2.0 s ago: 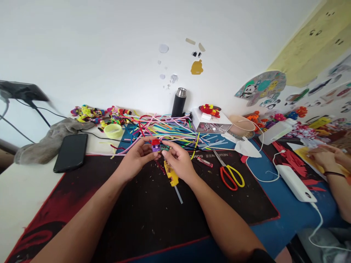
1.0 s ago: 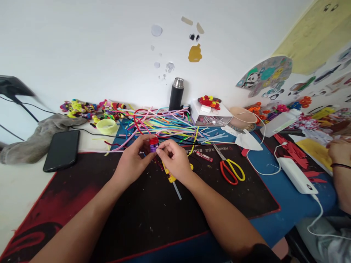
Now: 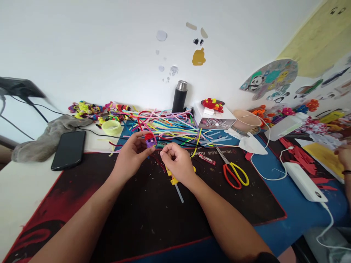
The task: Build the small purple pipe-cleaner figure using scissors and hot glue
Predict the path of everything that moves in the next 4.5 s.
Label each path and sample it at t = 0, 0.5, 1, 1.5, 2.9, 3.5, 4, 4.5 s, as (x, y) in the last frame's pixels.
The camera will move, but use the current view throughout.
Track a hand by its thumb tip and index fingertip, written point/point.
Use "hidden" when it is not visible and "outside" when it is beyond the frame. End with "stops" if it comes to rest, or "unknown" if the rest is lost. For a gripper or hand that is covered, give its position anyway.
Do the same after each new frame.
purple and red pipe-cleaner figure: (150, 140) (144, 138) (149, 139) (151, 141) (158, 148) stops
left hand: (156, 147)/(150, 134) (151, 143)/(145, 130) (156, 148)/(150, 132) (158, 149)/(153, 134) (160, 155)/(161, 139) stops
right hand: (160, 152)/(163, 155) (163, 148)/(167, 153) (155, 156)/(161, 163) (158, 152)/(162, 155) (160, 148)/(167, 153) stops

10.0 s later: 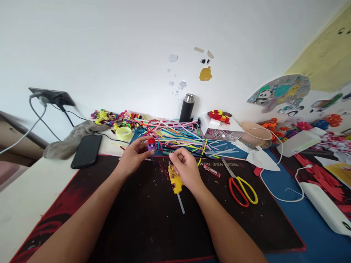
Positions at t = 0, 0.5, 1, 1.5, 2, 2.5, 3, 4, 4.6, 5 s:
purple and red pipe-cleaner figure: (151, 145) (152, 146) (158, 150) (163, 155) (163, 155) (164, 156) (143, 141) (144, 142) (145, 142) (147, 143)
left hand: (157, 150)/(154, 138) (156, 152)/(154, 139) (160, 156)/(158, 142) (163, 161)/(165, 148) (163, 162)/(166, 148) (163, 163)/(165, 149) (150, 146)/(146, 134) (148, 147)/(145, 134) (149, 147)/(146, 135) (151, 148)/(148, 137)

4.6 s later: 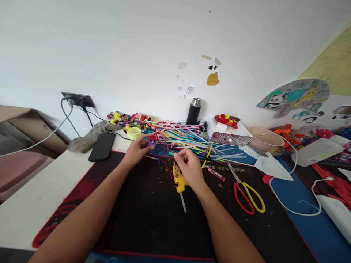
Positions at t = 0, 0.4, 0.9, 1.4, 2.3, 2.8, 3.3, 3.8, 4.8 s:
purple and red pipe-cleaner figure: (152, 141) (154, 142) (151, 156) (146, 162) (150, 165) stops
black pipe cleaner: hidden hidden hidden hidden hidden hidden (196, 155) (192, 156) (169, 157)
left hand: (156, 146)/(154, 135) (158, 147)/(156, 137) (151, 162)/(152, 155) (145, 168)/(146, 162) (149, 174)/(151, 164) (150, 146)/(147, 148) (149, 144)/(148, 146) (114, 124)/(119, 128) (166, 158)/(170, 150)
right hand: (175, 153)/(178, 159) (174, 154)/(178, 160) (176, 153)/(180, 159) (176, 152)/(181, 158) (177, 151)/(182, 157) (191, 141)/(194, 150) (202, 143)/(203, 147) (199, 160)/(199, 158) (168, 160)/(171, 161)

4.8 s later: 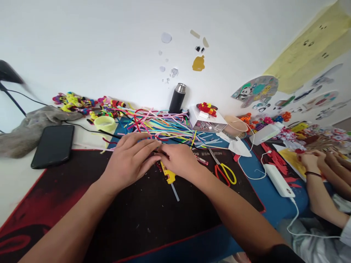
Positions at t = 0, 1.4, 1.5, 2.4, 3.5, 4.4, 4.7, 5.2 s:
black pipe cleaner: (160, 151) (141, 144) (142, 145) (145, 153) (145, 156) (141, 153) (139, 150) (141, 135)
yellow hot glue gun: (169, 175) (163, 168) (163, 168) (163, 168) (162, 168) (194, 159) (194, 158) (196, 152)
pink lighter: (202, 161) (202, 161) (202, 161) (199, 157) (174, 170) (197, 171) (198, 169) (202, 169)
left hand: (158, 154)/(163, 144) (145, 146)/(142, 142) (144, 147)/(141, 146) (146, 152)/(147, 152) (146, 154)/(148, 153) (145, 147)/(145, 145) (144, 145)/(144, 142) (143, 135)/(141, 145)
right hand: (156, 154)/(158, 153) (166, 174)/(166, 165) (175, 165)/(174, 161) (198, 159)/(202, 162) (171, 172)/(173, 167) (191, 170)/(195, 172) (192, 167)/(196, 169) (194, 165)/(194, 169)

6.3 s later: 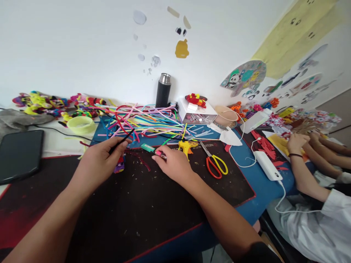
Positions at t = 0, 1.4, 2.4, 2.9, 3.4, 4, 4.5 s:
black pipe cleaner: (116, 145) (92, 165) (125, 143) (126, 144) (128, 143) (128, 144) (130, 145)
pink lighter: (161, 154) (159, 143) (160, 137) (184, 145) (211, 161) (196, 156) (186, 156)
small teal cord switch: (148, 148) (144, 142) (151, 141) stops
left hand: (128, 143)/(129, 144) (136, 151)/(141, 146) (126, 145)/(130, 141) (127, 145)/(131, 143) (128, 145)/(131, 142) (128, 145)/(132, 144) (130, 147)/(133, 145)
right hand: (154, 157)/(157, 153) (150, 145)/(158, 149) (153, 140)/(155, 136) (178, 144)/(178, 146) (205, 161)/(210, 165) (192, 157)/(190, 150) (187, 157)/(181, 149)

